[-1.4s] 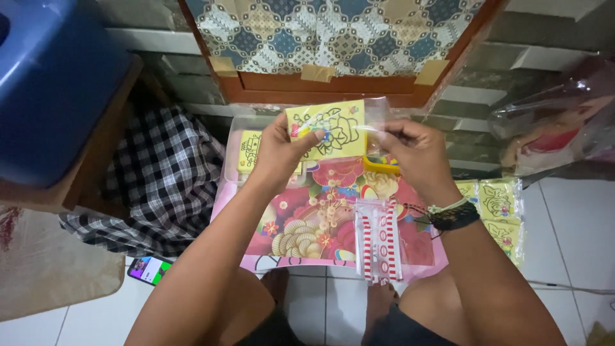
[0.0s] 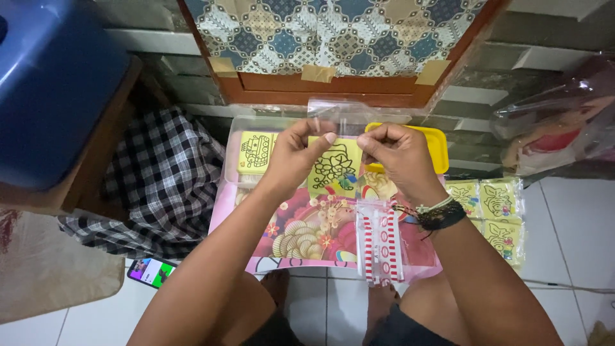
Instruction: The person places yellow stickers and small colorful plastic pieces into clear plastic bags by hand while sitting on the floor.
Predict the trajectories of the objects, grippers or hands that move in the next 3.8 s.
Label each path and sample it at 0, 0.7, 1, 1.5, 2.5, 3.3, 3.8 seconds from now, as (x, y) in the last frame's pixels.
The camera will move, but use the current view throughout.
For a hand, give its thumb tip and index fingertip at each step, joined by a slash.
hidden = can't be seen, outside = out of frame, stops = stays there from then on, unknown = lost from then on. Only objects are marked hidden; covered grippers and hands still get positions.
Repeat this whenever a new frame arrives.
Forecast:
clear plastic bag with yellow sticker and colorful pieces: (334, 163) (337, 163) (339, 162) (331, 161) (329, 165) (332, 166) (347, 151)
left hand: (336, 138)/(334, 128) (329, 135)/(331, 123) (323, 137)/(310, 93) (313, 142)/(327, 127) (321, 160)/(327, 142) (319, 157)/(316, 142) (328, 143)/(320, 122)
right hand: (363, 142)/(363, 139) (363, 140)/(361, 142) (375, 132)/(364, 139) (366, 136)/(380, 116) (357, 157)/(355, 141) (359, 151)/(359, 136) (373, 147)/(375, 138)

